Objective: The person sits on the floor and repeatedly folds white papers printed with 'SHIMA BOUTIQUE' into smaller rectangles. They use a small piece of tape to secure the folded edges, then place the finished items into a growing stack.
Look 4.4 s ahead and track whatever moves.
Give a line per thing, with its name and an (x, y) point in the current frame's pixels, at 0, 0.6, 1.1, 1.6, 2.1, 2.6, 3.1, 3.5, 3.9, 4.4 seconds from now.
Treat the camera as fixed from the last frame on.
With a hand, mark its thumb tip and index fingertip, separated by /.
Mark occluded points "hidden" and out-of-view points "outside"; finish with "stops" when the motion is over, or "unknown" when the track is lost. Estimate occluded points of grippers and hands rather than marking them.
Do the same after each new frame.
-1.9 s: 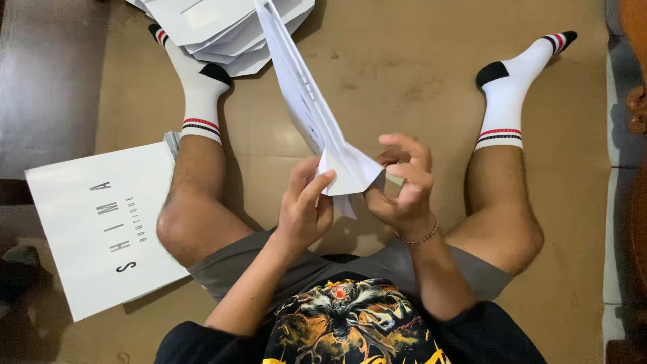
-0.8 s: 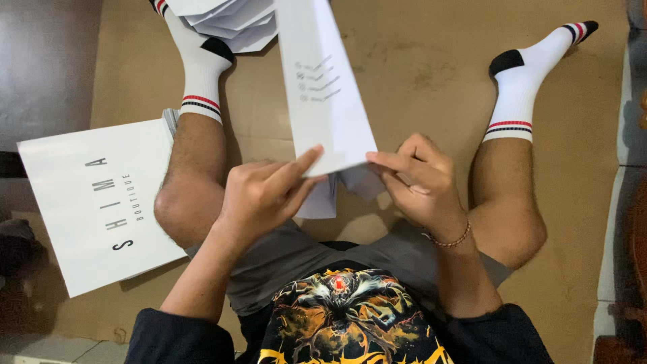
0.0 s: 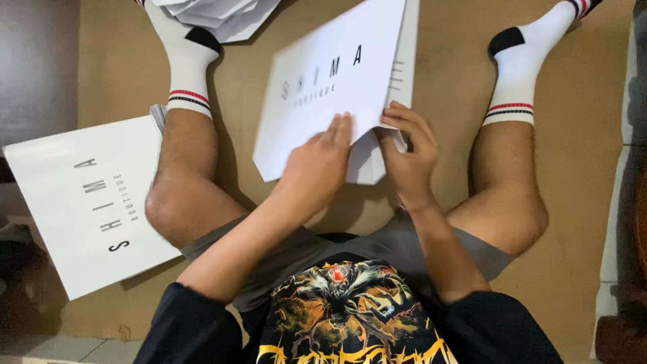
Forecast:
white SHIMA BOUTIQUE paper bag: (336, 89) (299, 110) (300, 106) (298, 105) (300, 109) (299, 109) (293, 113) (335, 103) (344, 107) (334, 113)
small pale yellow tape-like piece: hidden (400, 155) (400, 155) (400, 155) (398, 149) (358, 156) (365, 160) (365, 160) hidden hidden
left hand: (345, 150)/(342, 114) (350, 147)/(346, 130) (354, 150)/(353, 131) (353, 150)/(352, 131) (365, 161)/(350, 131) (354, 150)/(349, 131) (240, 137)/(236, 136) (275, 154)/(280, 134) (300, 133)/(296, 120) (323, 123)/(306, 111)
right hand: (382, 124)/(379, 121) (354, 152)/(353, 150) (366, 163)/(367, 156) (369, 151)/(364, 153) (397, 157)/(404, 145) (362, 172)/(357, 171) (366, 172)/(354, 158) (399, 146)/(392, 122) (394, 134)/(392, 125) (371, 130)/(390, 108)

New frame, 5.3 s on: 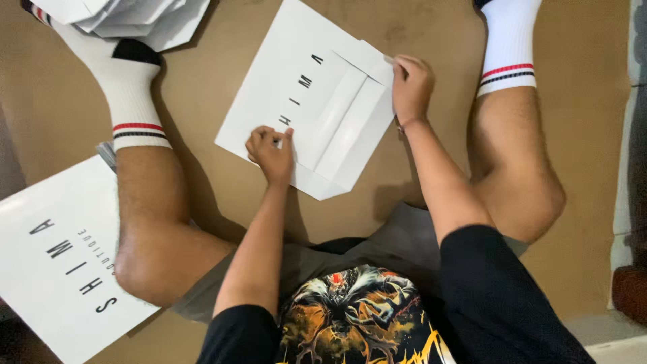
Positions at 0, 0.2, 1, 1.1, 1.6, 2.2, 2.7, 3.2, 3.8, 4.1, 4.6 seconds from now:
white SHIMA BOUTIQUE paper bag: (308, 101) (306, 104) (300, 126) (303, 128) (295, 117) (289, 117) (294, 98) (289, 99) (275, 124) (233, 150) outside
small pale yellow tape-like piece: (389, 61) (373, 63) (399, 110) (412, 114) stops
left hand: (290, 131)/(282, 141) (288, 132)/(283, 142) (308, 159)/(279, 127) (300, 168)/(279, 121) (235, 142)/(239, 141) (263, 206)/(246, 169) (265, 160)/(256, 134) (288, 152)/(247, 130) (241, 135)/(206, 134) (194, 155)/(181, 138) (80, 101)/(74, 99)
right hand: (393, 65)/(392, 60) (376, 74)/(372, 69) (400, 121)/(395, 120) (417, 111)/(418, 103) (371, 122)/(365, 125) (363, 166)/(368, 146) (308, 150)/(306, 133) (327, 145)/(333, 119) (354, 163)/(353, 133) (363, 146)/(351, 111) (316, 171)/(315, 168)

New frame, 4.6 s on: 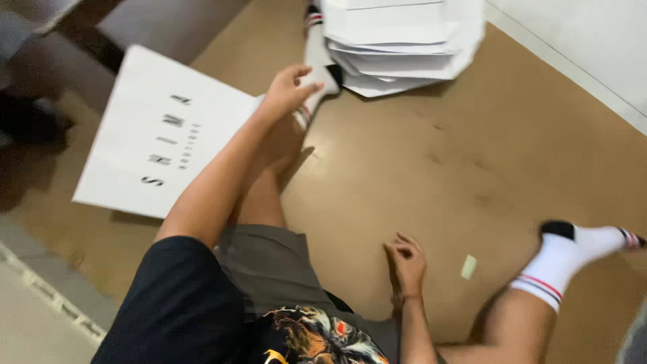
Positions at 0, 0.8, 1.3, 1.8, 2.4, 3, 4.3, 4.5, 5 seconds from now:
white SHIMA BOUTIQUE paper bag: (170, 136) (181, 121) (499, 122) (373, 196) (369, 206) (371, 205) (370, 195) (428, 194) (479, 181)
left hand: (315, 75)/(303, 69) (129, 108)/(109, 98) (368, 130)/(398, 129) (412, 214)/(423, 196) (431, 212)/(444, 206) (435, 219)/(451, 213) (444, 222)/(443, 199) (479, 233)/(487, 187) (458, 226)/(517, 211)
right hand: (393, 242)/(391, 239) (353, 211)/(356, 201) (428, 177)/(471, 162) (416, 230)/(434, 224) (451, 229)/(449, 218) (452, 235)/(446, 217) (440, 223)/(442, 226) (510, 237)/(497, 228) (501, 260)/(533, 238)

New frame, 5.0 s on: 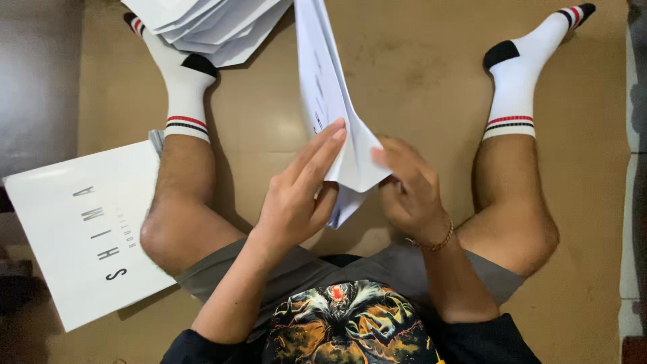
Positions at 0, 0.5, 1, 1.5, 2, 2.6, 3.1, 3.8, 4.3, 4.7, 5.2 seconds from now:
white SHIMA BOUTIQUE paper bag: (332, 111) (314, 123) (308, 132) (343, 122) (294, 135) (295, 134) (298, 132) (300, 127) (326, 122) (311, 121) (313, 117)
small pale yellow tape-like piece: (439, 155) (439, 155) (439, 155) (439, 155) (439, 155) (439, 155) (376, 145) (359, 192) (382, 190) (375, 185) (368, 180)
left hand: (323, 176)/(341, 136) (287, 208)/(284, 188) (295, 211)/(302, 186) (347, 180)/(325, 126) (354, 166)/(346, 150) (354, 169)/(350, 149) (366, 176)/(348, 147) (329, 177)/(323, 143) (331, 188)/(335, 177) (351, 188)/(330, 147) (354, 192)/(331, 145)
right hand: (389, 174)/(392, 141) (360, 204)/(356, 185) (349, 202)/(330, 184) (377, 162)/(365, 153) (354, 169)/(357, 168) (364, 182)/(368, 171) (379, 147)/(379, 144) (362, 196)/(357, 196) (340, 177)/(362, 165) (371, 189)/(361, 185) (356, 182)/(361, 177)

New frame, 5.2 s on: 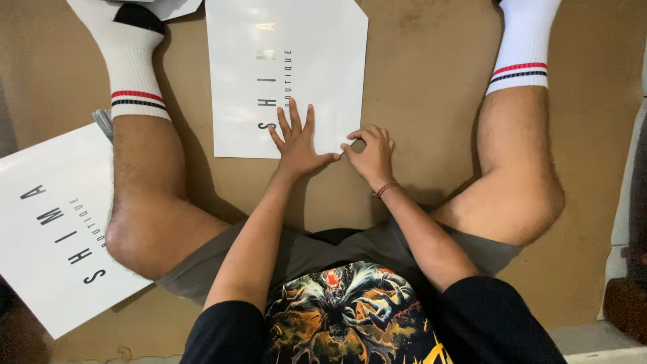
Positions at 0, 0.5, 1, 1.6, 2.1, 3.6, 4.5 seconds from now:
white SHIMA BOUTIQUE paper bag: (287, 75) (284, 74) (284, 74) (280, 77) (268, 88) (273, 73) (281, 97)
small pale yellow tape-like piece: (356, 146) (356, 145) (332, 164) hidden hidden hidden (392, 121)
left hand: (341, 161)/(312, 108) (337, 146)/(309, 105) (337, 144)/(308, 103) (326, 145)/(302, 108) (330, 180)/(315, 144) (273, 181)/(277, 151) (259, 122)/(223, 119)
right hand: (343, 148)/(348, 142) (347, 145)/(352, 140) (335, 166)/(335, 164) (377, 136)/(374, 123) (369, 132)/(386, 119) (331, 163)/(322, 131) (359, 134)/(361, 127)

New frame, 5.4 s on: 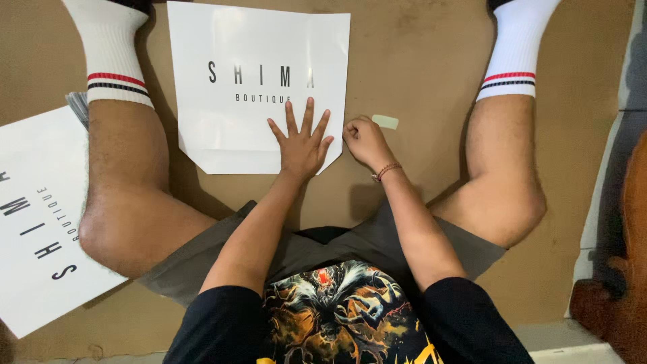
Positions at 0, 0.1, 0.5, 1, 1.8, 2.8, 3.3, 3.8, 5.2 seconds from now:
white SHIMA BOUTIQUE paper bag: (261, 89) (261, 90) (257, 92) (265, 82) (296, 78) (309, 68) (305, 86) stops
small pale yellow tape-like piece: (385, 121) (385, 121) (385, 121) (340, 109) (356, 174) (356, 174) (356, 174) (393, 50) (301, 163)
left hand: (333, 137)/(330, 112) (333, 138)/(329, 113) (330, 134)/(323, 110) (341, 139)/(326, 103) (222, 136)/(213, 111) (291, 97)/(264, 74) (289, 105)/(276, 103) (287, 111)/(276, 118) (286, 116)/(274, 116)
right hand: (347, 130)/(345, 132) (352, 134)/(344, 137) (361, 138)/(358, 129) (350, 116)/(342, 116) (363, 142)/(349, 120) (350, 95)/(377, 72) (367, 145)/(364, 136) (395, 54)/(394, 49) (306, 167)/(308, 161)

